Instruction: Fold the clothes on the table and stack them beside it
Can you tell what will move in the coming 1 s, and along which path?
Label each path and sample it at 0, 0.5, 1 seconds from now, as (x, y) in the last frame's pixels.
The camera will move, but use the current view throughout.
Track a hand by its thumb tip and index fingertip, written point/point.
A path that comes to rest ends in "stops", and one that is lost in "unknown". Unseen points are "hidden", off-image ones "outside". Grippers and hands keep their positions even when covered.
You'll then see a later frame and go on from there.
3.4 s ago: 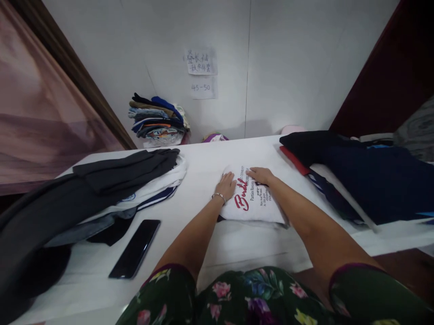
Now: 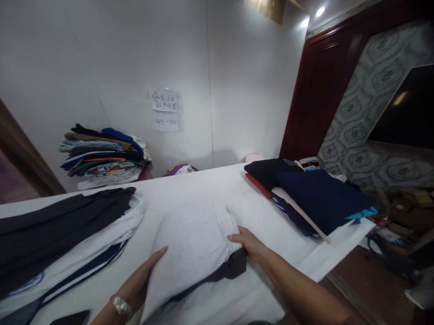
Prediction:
white shirt with red lettering: (193, 253) (206, 250) (207, 250)
left hand: (171, 249)/(176, 252) (186, 256)/(189, 258) (186, 253)/(189, 254)
right hand: (228, 238)/(223, 229) (259, 245)/(257, 241) (236, 250)/(219, 253)

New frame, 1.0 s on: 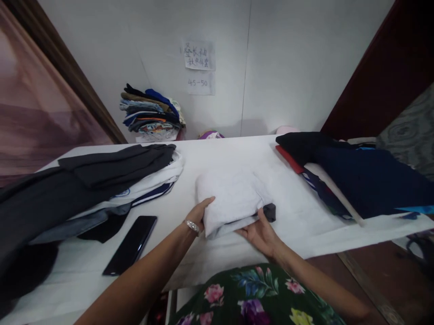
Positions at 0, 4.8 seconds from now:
left hand: (216, 198)/(217, 201) (151, 190)/(150, 183)

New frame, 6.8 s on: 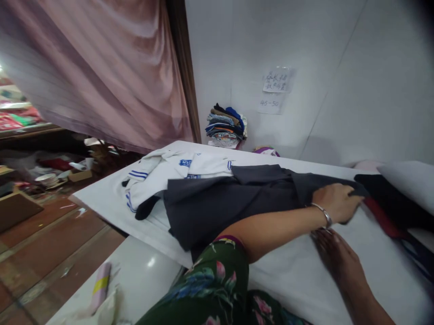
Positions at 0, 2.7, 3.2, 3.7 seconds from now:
dark gray blazer: (251, 199) (269, 219) (275, 222) (265, 216)
left hand: (367, 198)/(358, 203) (249, 170)/(247, 170) (247, 185)/(243, 175) (234, 195)/(238, 180)

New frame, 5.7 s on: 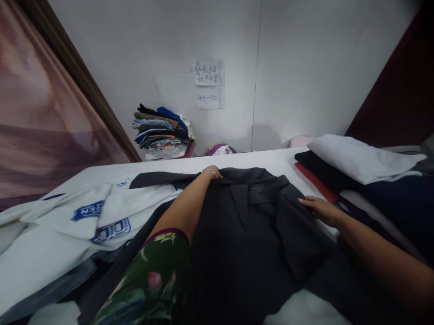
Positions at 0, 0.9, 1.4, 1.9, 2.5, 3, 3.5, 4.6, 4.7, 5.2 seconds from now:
dark gray blazer: (248, 239) hidden hidden (255, 180) (238, 223) (247, 228) (247, 227) (245, 223) stops

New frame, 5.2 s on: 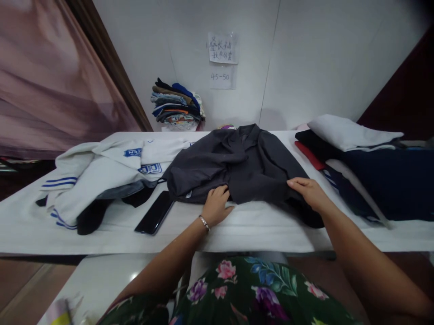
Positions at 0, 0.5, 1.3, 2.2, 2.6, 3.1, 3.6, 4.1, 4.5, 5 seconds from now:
dark gray blazer: (244, 168) (245, 173) (244, 179) (244, 180) (245, 183) (241, 188) (240, 188) (239, 188) (242, 183) (243, 177)
left hand: (230, 205)/(232, 191) (229, 208)/(233, 193) (215, 214)/(219, 218) (224, 222)/(239, 215) (232, 188)/(230, 182) (225, 153)/(220, 154) unknown
right hand: (287, 182)/(286, 186) (290, 175)/(292, 181) (281, 199)/(281, 207) (331, 167)/(326, 163) (275, 178)/(271, 173) (273, 180)/(274, 173) unknown

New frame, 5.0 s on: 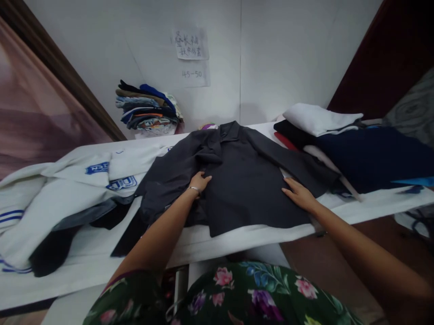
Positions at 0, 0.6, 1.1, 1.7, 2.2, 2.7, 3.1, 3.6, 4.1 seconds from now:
left hand: (211, 178)/(205, 174) (208, 186)/(204, 178) (210, 199)/(208, 190) (221, 198)/(218, 187) (217, 197)/(218, 189) (217, 198)/(217, 187) (220, 199)/(218, 188) (163, 195)/(157, 189) (156, 191)/(145, 191)
right hand: (283, 189)/(282, 180) (291, 196)/(286, 187) (290, 190)/(286, 184) (260, 165)/(257, 159) (255, 154)/(256, 151) (243, 150)/(246, 146) (245, 169)/(245, 164) (266, 211)/(260, 200) (262, 209)/(257, 199)

